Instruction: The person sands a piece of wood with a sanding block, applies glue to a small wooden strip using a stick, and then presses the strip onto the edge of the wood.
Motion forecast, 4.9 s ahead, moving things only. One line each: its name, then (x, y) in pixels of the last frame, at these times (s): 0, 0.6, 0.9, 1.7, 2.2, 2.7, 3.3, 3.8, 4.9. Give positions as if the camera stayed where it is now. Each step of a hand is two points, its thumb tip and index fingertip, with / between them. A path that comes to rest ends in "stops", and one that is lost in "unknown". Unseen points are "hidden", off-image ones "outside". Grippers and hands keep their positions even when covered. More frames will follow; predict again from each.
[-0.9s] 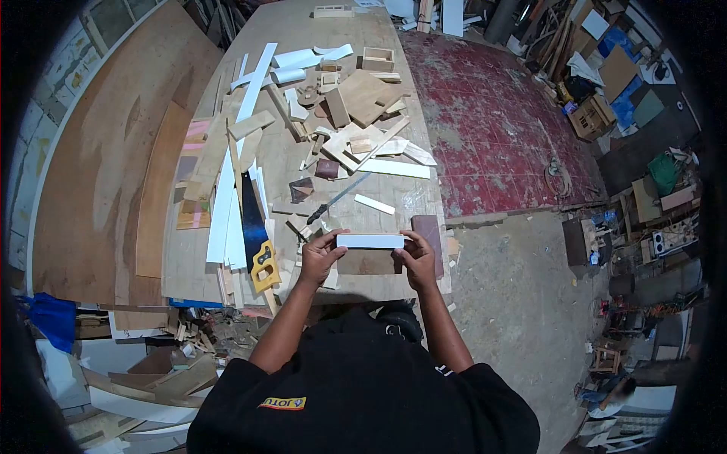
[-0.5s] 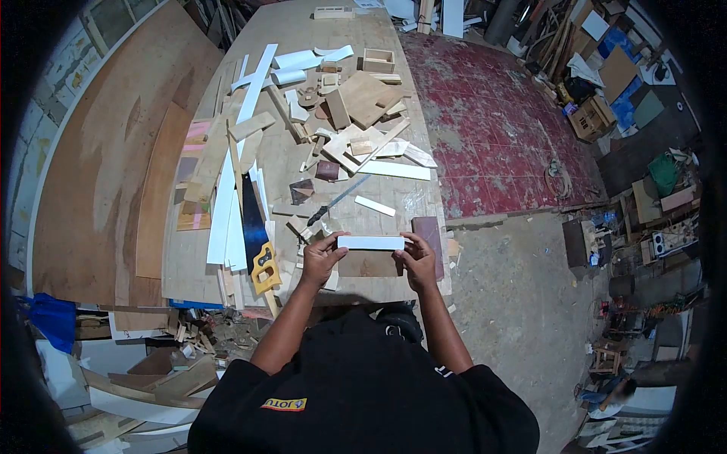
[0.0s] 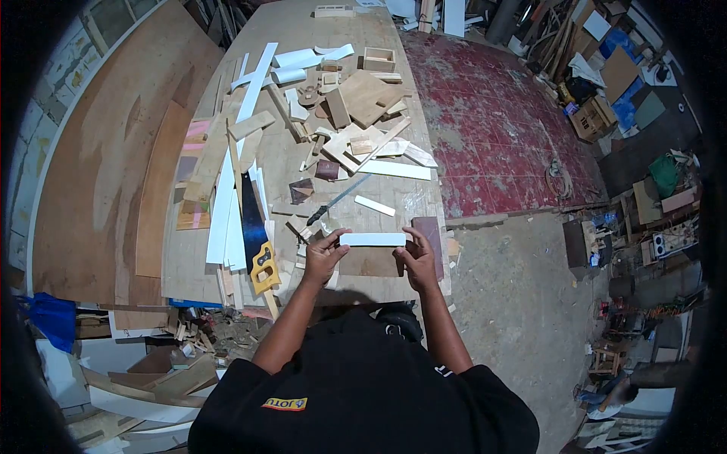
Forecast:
white laminate strip: (373, 239) (373, 242) (373, 243) (373, 245) (371, 245) (372, 246) (370, 245) (370, 257) (407, 238)
brown wooden block: (369, 261) (371, 262) (371, 264) (370, 266) (370, 265) (370, 265) (369, 259) (370, 255) (417, 257)
left hand: (348, 248)/(347, 231) (348, 250)/(347, 233) (347, 251)/(347, 235) (346, 255)/(348, 238) (343, 252)/(344, 233) (341, 252)/(342, 234) (346, 254)/(348, 232) (363, 261)/(359, 248) (416, 243)/(402, 244)
right hand: (397, 251)/(404, 230) (399, 251)/(402, 232) (401, 252)/(402, 234) (394, 255)/(398, 239) (395, 258)/(400, 238) (395, 258)/(399, 239) (388, 246)/(398, 219) (381, 260)/(377, 241) (412, 224)/(417, 231)

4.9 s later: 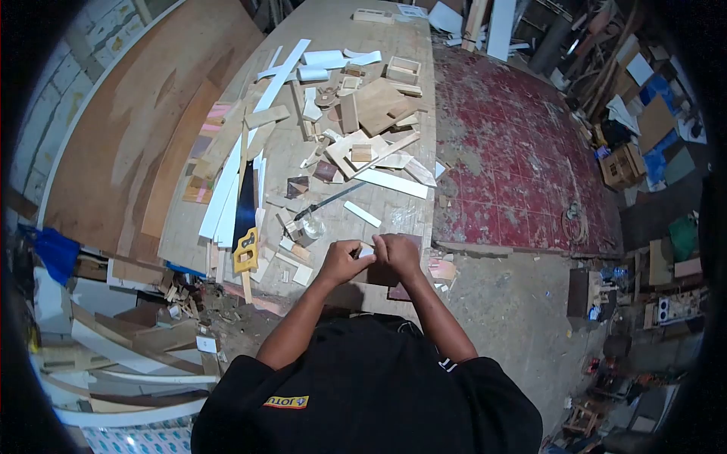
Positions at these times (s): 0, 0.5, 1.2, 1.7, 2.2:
white laminate strip: (367, 251) (370, 255) (374, 259) stops
left hand: (374, 258)/(361, 256) (372, 233)/(365, 249) (365, 241)/(357, 254) (372, 243)/(365, 253) (379, 243)/(368, 219)

